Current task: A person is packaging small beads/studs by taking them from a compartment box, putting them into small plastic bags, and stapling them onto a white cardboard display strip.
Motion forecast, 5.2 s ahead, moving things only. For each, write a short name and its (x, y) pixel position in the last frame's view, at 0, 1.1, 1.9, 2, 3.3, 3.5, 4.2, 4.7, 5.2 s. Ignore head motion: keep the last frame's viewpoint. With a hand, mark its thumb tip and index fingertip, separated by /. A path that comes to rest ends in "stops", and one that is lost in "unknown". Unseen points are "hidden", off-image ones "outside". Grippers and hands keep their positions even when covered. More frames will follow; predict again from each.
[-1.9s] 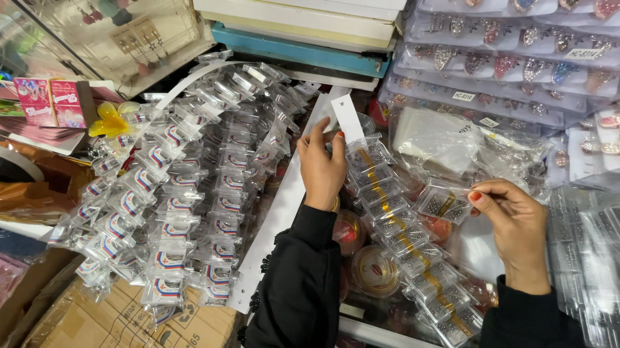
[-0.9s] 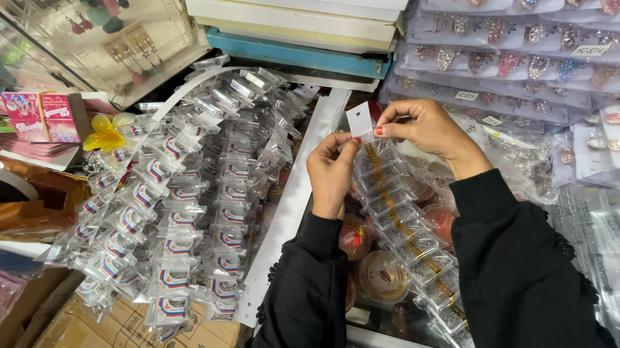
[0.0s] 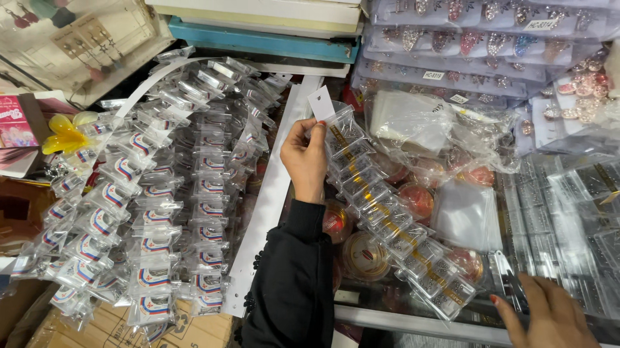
display strip of gold-banded pin packets: (385, 211) (377, 205) (340, 186) (336, 186) (361, 215) (371, 217) (406, 216) (450, 221) (450, 221)
purple and metal stapler: (507, 282) (509, 287) (351, 94) (348, 95) (459, 131) (521, 214) (496, 279) (511, 292) (534, 312)
bagged gold-banded pin box: (341, 133) (339, 134) (351, 149) (350, 150) (355, 139) (348, 139) (337, 144) stops
small clear plastic bag: hidden hidden hidden hidden hidden hidden hidden (458, 214) (468, 201)
left hand: (319, 124)/(322, 123) (317, 123)/(319, 123) (327, 129)/(329, 128) (328, 130)/(330, 128) (327, 125)/(330, 119) (323, 123)/(322, 118) (322, 131)/(293, 106) (400, 163)/(406, 146) (447, 213)/(457, 201)
right hand: (499, 301)/(524, 273) (511, 314)/(522, 283) (354, 48)/(343, 97) (350, 51)/(341, 101) (517, 90)/(468, 114) (570, 187)/(522, 196) (486, 277)/(502, 272) (464, 233)/(463, 225) outside

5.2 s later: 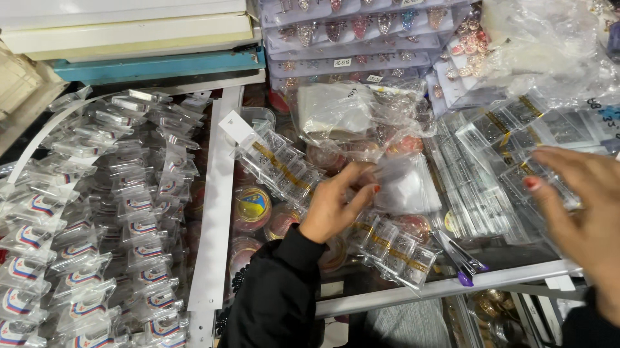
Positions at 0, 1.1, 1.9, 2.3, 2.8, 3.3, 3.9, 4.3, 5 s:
small clear plastic bag: (389, 174) (361, 167) (372, 168) (395, 178) (400, 183) (381, 182) (389, 196) (382, 188) (383, 181)
small clear pin box with gold label: hidden (580, 162) (471, 169) (443, 160) (410, 183) (374, 193) (383, 203) (375, 193) (365, 187)
left hand: (374, 189)/(380, 177) (349, 172)/(365, 165) (361, 175)/(376, 167) (372, 184)/(377, 182) (378, 193)/(384, 181) (386, 203)/(388, 195) (379, 199)/(392, 188) (371, 180)/(371, 170) (363, 178)/(362, 160)
right hand: (522, 188)/(525, 159) (590, 175)/(607, 166) (483, 188)/(492, 158) (452, 174)/(467, 139) (425, 192)/(423, 164) (406, 213)/(394, 192) (408, 204)/(404, 207) (410, 194)/(413, 190) (431, 185)/(434, 165)

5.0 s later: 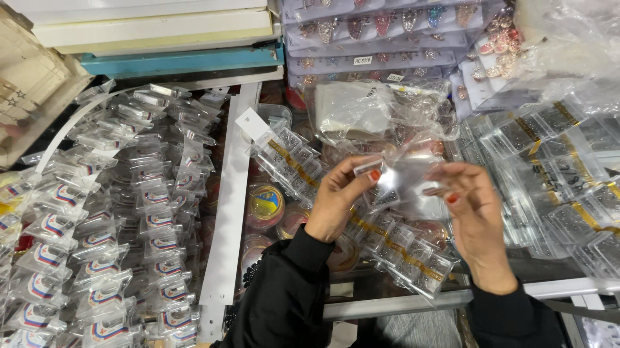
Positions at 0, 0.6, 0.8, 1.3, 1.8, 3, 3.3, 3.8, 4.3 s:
display strip of gold-banded pin packets: (350, 214) (350, 214) (350, 214) (350, 214) (350, 214) (328, 200) (325, 199) (340, 209) (346, 207)
small clear plastic bag: (399, 184) (397, 191) (398, 204) (402, 216) (404, 222) (278, 137) (276, 140) (270, 137) (270, 137)
small clear pin box with gold label: (380, 189) (387, 205) (393, 219) (399, 226) (404, 230) (282, 144) (279, 145) (271, 143) (272, 143)
left hand: (378, 180)/(378, 160) (386, 180)/(391, 181) (386, 181)/(399, 175) (385, 202)/(400, 174) (383, 206)/(400, 199) (256, 126)/(256, 122) (254, 136)/(255, 131) (245, 139)/(246, 135) (245, 140)/(249, 139)
right hand: (451, 190)/(455, 169) (422, 193)/(425, 187) (430, 196)/(432, 188) (431, 211)/(429, 195) (432, 211)/(420, 210) (275, 117)/(277, 108) (271, 118)/(273, 110) (381, 158)/(374, 139) (469, 281)/(482, 249)

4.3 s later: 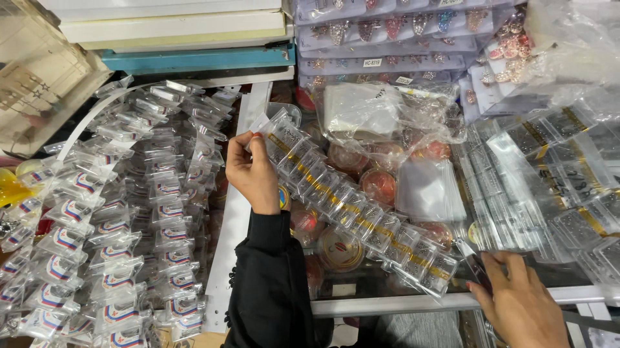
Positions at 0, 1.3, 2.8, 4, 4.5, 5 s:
display strip of gold-banded pin packets: (351, 208) (319, 196) (360, 223) (367, 242) (357, 235) (363, 246)
purple and metal stapler: (475, 266) (288, 100) (485, 278) hidden hidden hidden
small clear plastic bag: (279, 137) (293, 145) (297, 146) hidden hidden hidden
small clear pin box with gold label: (280, 143) (297, 151) (301, 153) hidden hidden hidden
left hand: (254, 139)/(259, 139) (276, 141)/(278, 138) (285, 138)/(276, 128) (293, 155)/(241, 142) (291, 157)/(240, 144) (294, 189)/(259, 174)
right hand: (471, 288)/(486, 256) (263, 52)/(280, 115) (479, 282)/(483, 259) (435, 307)/(440, 255) (431, 271)/(420, 250) (438, 270)/(423, 252)

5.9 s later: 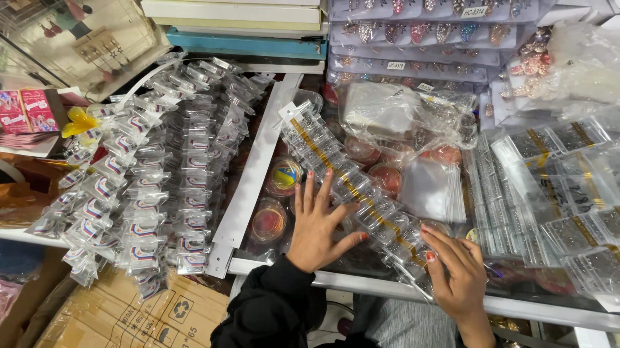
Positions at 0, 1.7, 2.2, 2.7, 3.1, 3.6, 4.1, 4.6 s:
display strip of gold-banded pin packets: (360, 195) (347, 186) (99, 224) outside (132, 90) (160, 107) (105, 171) (95, 156)
left hand: (366, 235)/(357, 206) (309, 195)/(287, 188) unknown
right hand: (431, 252)/(420, 234) (453, 263)/(440, 237) (440, 249)/(432, 237) (433, 248)/(428, 237) (430, 246)/(426, 233) (430, 244)/(424, 230) (430, 246)/(423, 233) (432, 241)/(425, 234)

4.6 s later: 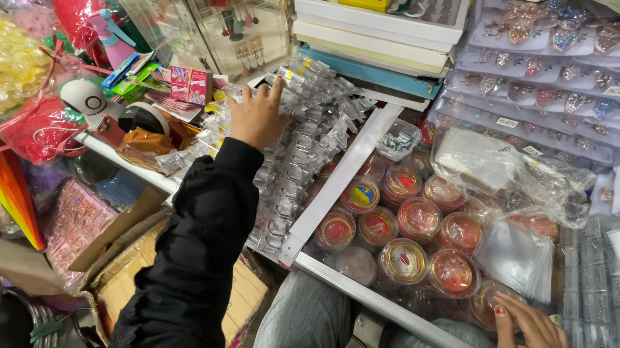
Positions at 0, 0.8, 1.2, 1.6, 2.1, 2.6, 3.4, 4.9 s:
display strip of gold-banded pin packets: (223, 130) (239, 130) stops
purple and metal stapler: hidden hidden hidden hidden hidden hidden (546, 347) (480, 203)
blank white cardboard strip: (341, 176) (338, 177) (338, 180) (339, 181) (340, 180) (321, 234) (405, 249) (413, 277)
left hand: (291, 117)/(279, 77) (341, 197)/(334, 192) (334, 198)/(335, 198) (326, 193)/(327, 195) (313, 184)/(316, 184) (308, 197)/(315, 200) (418, 167)/(422, 156) (457, 210)/(452, 214)
right hand: (503, 305)/(496, 296) (501, 306)/(495, 294) (504, 304)/(497, 295) (502, 306)/(496, 295) (498, 308)/(494, 298) (494, 335)/(488, 309) outside/(409, 327) (520, 180)/(486, 195)

